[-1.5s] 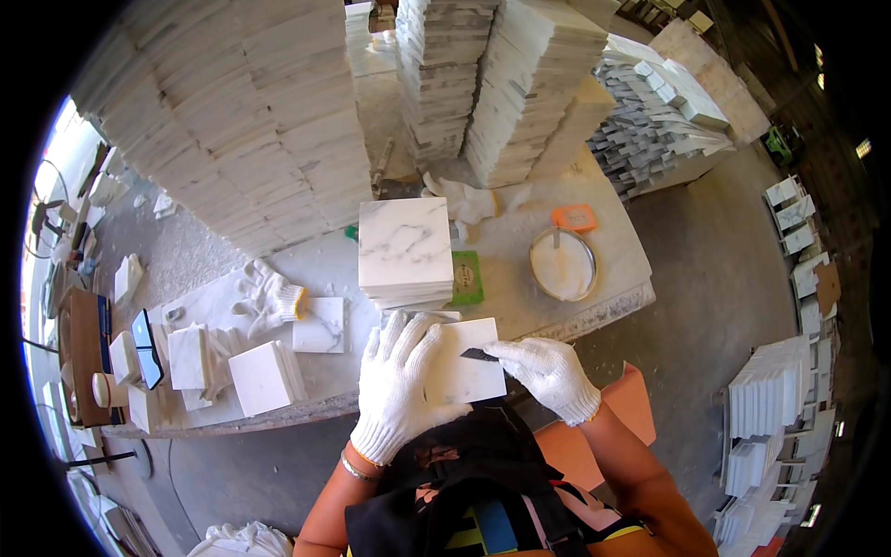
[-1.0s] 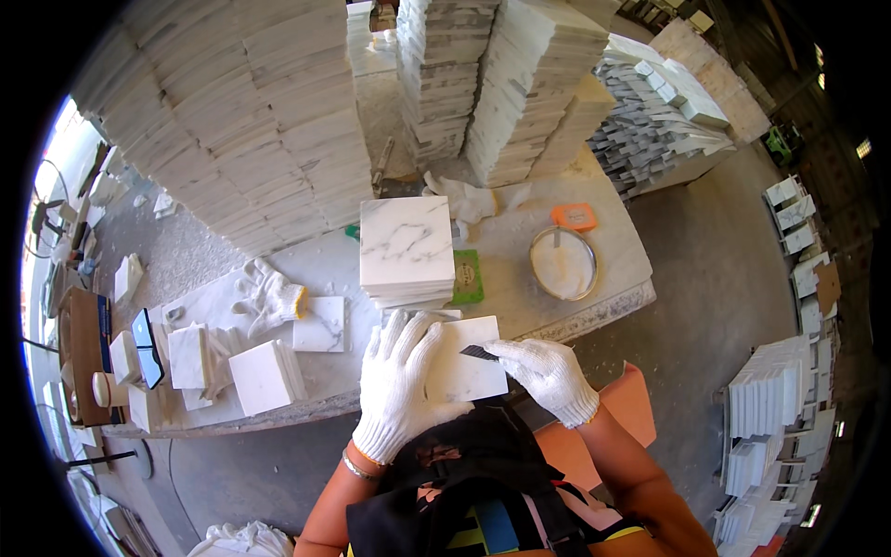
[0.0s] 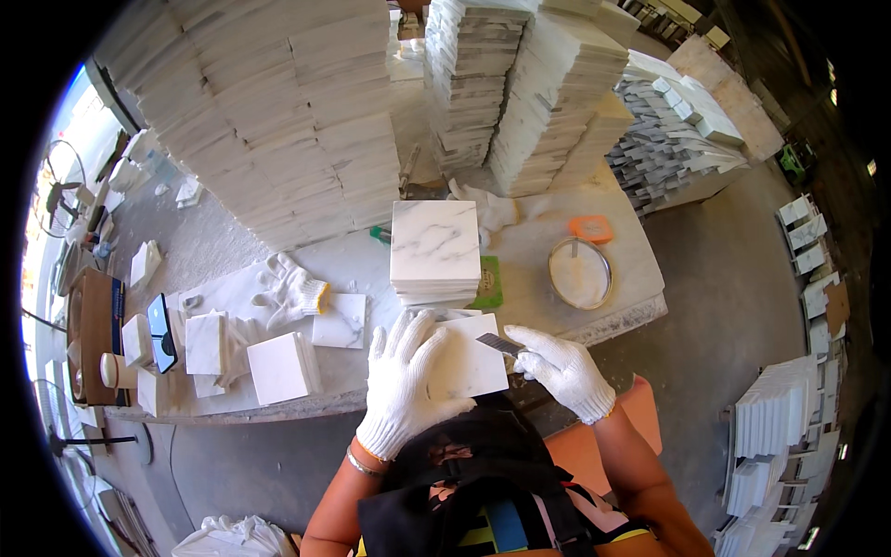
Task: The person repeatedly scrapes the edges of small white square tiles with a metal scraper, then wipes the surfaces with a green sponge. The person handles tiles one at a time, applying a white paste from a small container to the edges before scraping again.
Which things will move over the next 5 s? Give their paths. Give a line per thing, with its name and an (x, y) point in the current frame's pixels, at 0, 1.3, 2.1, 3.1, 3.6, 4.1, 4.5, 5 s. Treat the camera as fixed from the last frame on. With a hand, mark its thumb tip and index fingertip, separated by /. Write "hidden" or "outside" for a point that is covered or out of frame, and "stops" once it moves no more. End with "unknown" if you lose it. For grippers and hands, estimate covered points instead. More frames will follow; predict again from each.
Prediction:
long metal scraper blade: (503, 345) (486, 370) (493, 392) (525, 361) (577, 333) (612, 252) (617, 229) (625, 271)
left hand: (463, 404)/(444, 333) (465, 402)/(448, 333) (466, 403)/(446, 333) (433, 354)/(418, 311) (451, 349)/(456, 348) (407, 392)/(397, 377) (391, 417)/(393, 404) (398, 391)/(396, 376)
right hand: (523, 360)/(511, 332) (512, 384)/(494, 363) (522, 396)/(501, 375) (541, 395)/(534, 336) (582, 359)/(567, 326) (606, 259)/(601, 254) (618, 245)/(609, 240) (628, 281)/(627, 281)

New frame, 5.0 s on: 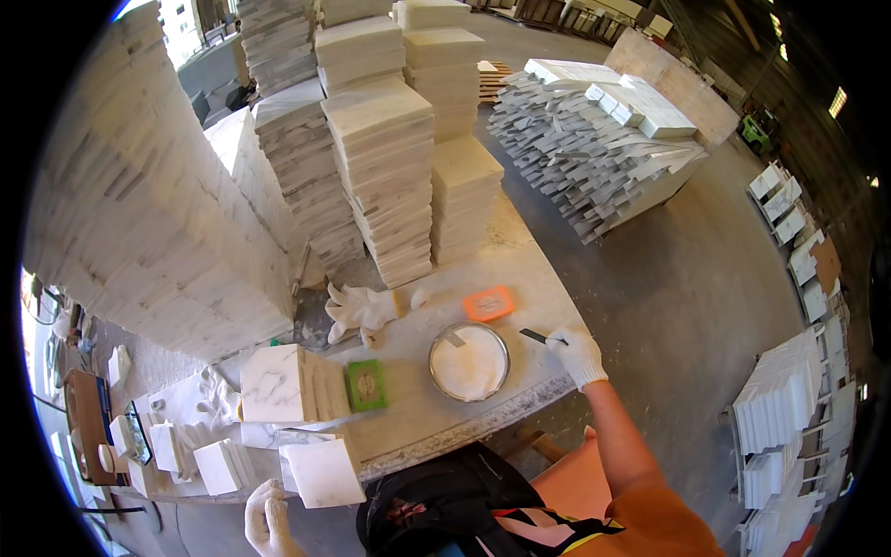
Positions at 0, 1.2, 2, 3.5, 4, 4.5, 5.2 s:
green plastic blade case: (276, 343) (276, 343) (316, 349) (208, 461) (234, 475) (245, 479) (251, 471)
left hand: (273, 500)/(274, 487) (246, 443)/(236, 434) (305, 343)/(305, 340) (226, 470)/(222, 454) (238, 474)/(255, 470) (246, 484)/(266, 474) (251, 482)/(269, 474)
right hand: (549, 343)/(551, 341) (504, 349)/(502, 341) (460, 431)/(459, 421) (213, 467)/(203, 442) (228, 442)/(235, 440) (231, 470)/(235, 464) (230, 446)/(242, 435)

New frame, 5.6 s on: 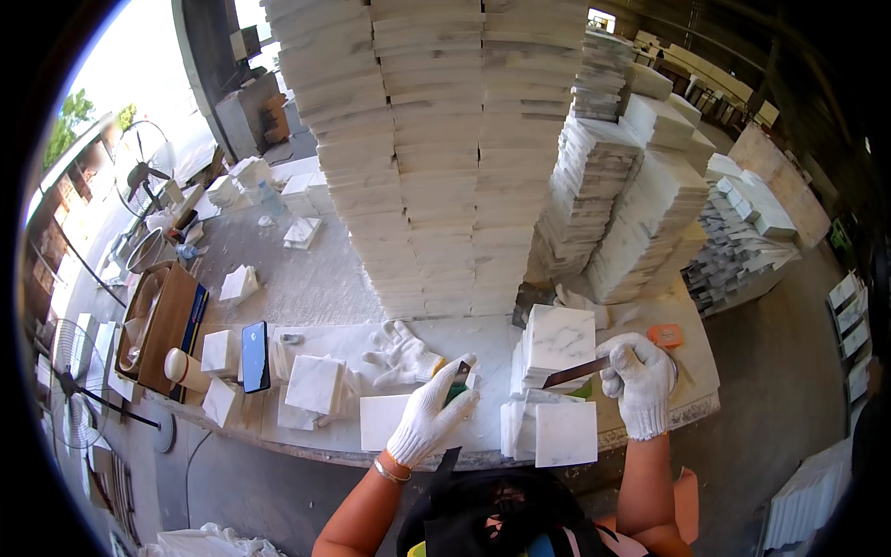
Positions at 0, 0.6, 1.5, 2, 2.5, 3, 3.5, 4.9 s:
green plastic blade case: (457, 387) (469, 364) (483, 336) stops
dark metal scraper blade: (575, 372) (660, 405) (599, 448) (645, 395) (587, 405) (576, 407) (573, 407) (575, 444)
left hand: (473, 396)/(467, 360) (484, 342)/(488, 337) (592, 449)/(583, 445) (611, 461)/(598, 410) (555, 477)/(540, 428) (568, 472)/(544, 429) (571, 473)/(545, 429) (564, 470)/(543, 428)
right hand: (615, 342)/(605, 353) (654, 416)/(651, 409) (609, 458)/(605, 447) (649, 404)/(639, 406) (600, 412)/(589, 393) (590, 413)/(580, 398) (588, 414)/(578, 400) (594, 448)/(580, 437)

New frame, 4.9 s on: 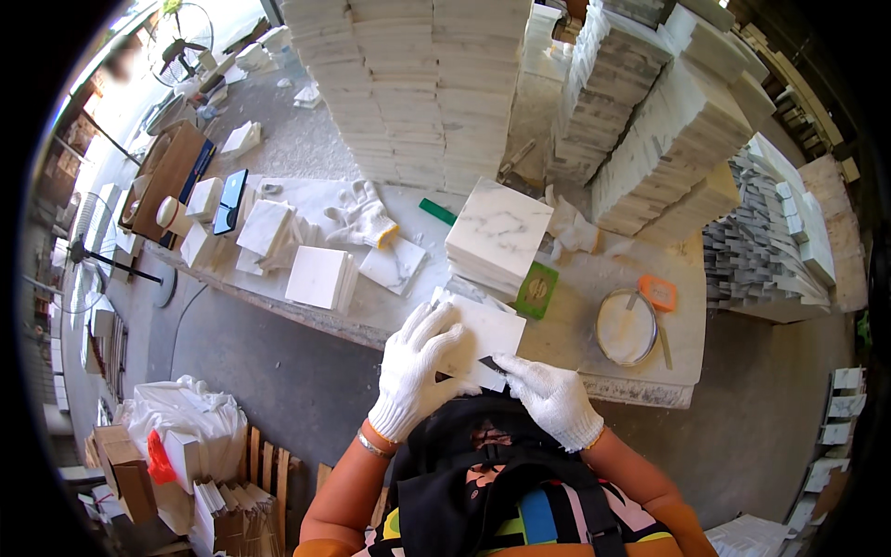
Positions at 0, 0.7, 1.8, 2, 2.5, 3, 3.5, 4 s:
dark metal scraper blade: (494, 365) (513, 315) (501, 353) (498, 364) (510, 370) (502, 366) (506, 352) (490, 376)
left hand: (474, 390)/(460, 329) (467, 388)/(470, 309) stops
right hand: (516, 380)/(502, 358) (531, 329)/(518, 307) (521, 368)/(507, 348) (517, 382)/(505, 360) (526, 390)/(521, 362) (513, 387)/(513, 361) (517, 377)/(516, 353) (505, 394)/(502, 370)

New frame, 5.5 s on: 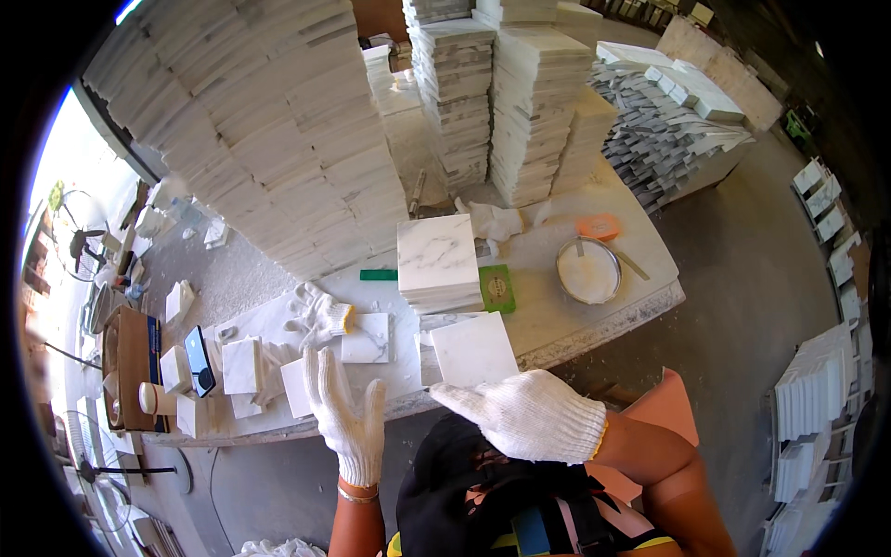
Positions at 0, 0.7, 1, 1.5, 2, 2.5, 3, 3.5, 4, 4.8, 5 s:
white square marble tile: (475, 352) (475, 352) (475, 352) (475, 352) (481, 350) (510, 350) (489, 373) (476, 385) (560, 360) (577, 330) (581, 326)
dark metal scraper blade: hidden hidden hidden (463, 356) (572, 321) (579, 288) (603, 311) (620, 298) (617, 292) (603, 286) (608, 288)
left hand: (374, 386)/(324, 353) (338, 407)/(284, 375) (339, 410)/(283, 374) (462, 410)/(420, 344) (496, 390)/(479, 322) (529, 421)/(487, 324) (491, 394)/(493, 343) (506, 392)/(504, 352) (533, 369)/(523, 351) (556, 337)/(548, 328) (561, 335)/(553, 326)
right hand: (483, 422)/(447, 386) (392, 497)/(355, 458) (384, 497)/(347, 458) (514, 390)/(490, 344) (592, 329)/(586, 317) (593, 311)/(587, 289) (618, 319)/(613, 317) (629, 311)/(625, 300) (623, 302)/(619, 289) (602, 275)/(604, 266) (577, 257)/(575, 240)

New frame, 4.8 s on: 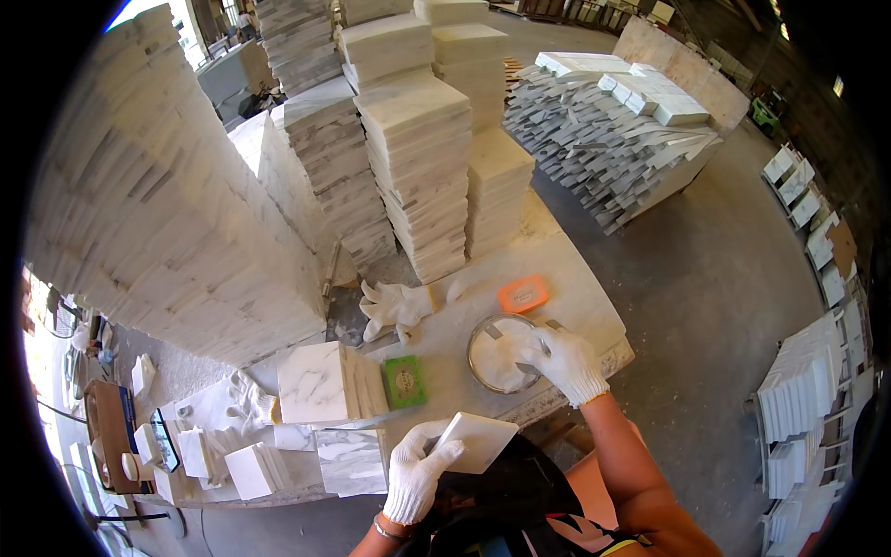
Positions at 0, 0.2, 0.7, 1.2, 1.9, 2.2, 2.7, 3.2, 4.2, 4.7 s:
white square marble tile: (475, 443) (480, 437) (480, 429) (488, 425) (477, 425) (475, 423) (495, 418) (499, 414) (483, 398) (487, 393)
long metal scraper blade: (554, 324) (554, 324) (554, 324) (554, 324) (554, 342) (553, 344) (553, 348) (552, 354) hidden hidden
dark metal scraper blade: (526, 369) (532, 370) (532, 370) (532, 370) (532, 370) (532, 369) (542, 353) (516, 419) (531, 348) (518, 347)
paste-coated metal blade: (493, 331) (492, 328) (606, 314) (570, 339) (548, 339) hidden hidden hidden hidden hidden
left hand: (457, 444)/(455, 429) (463, 440)/(461, 426) (459, 437)/(456, 419) (466, 431)/(462, 413) (457, 433)/(453, 415) (459, 428)/(457, 413) (474, 416)/(476, 404) (488, 414)/(485, 401) (469, 405)/(465, 396) (473, 399)/(468, 391)
right hand: (528, 353)/(533, 339) (498, 335)/(498, 313) (589, 322)/(584, 315) (584, 355)/(574, 338) (550, 345)/(547, 332) (545, 360)/(549, 353) (554, 366)/(552, 353) (532, 414)/(529, 409) (542, 351)/(537, 347) (529, 349)/(523, 347)

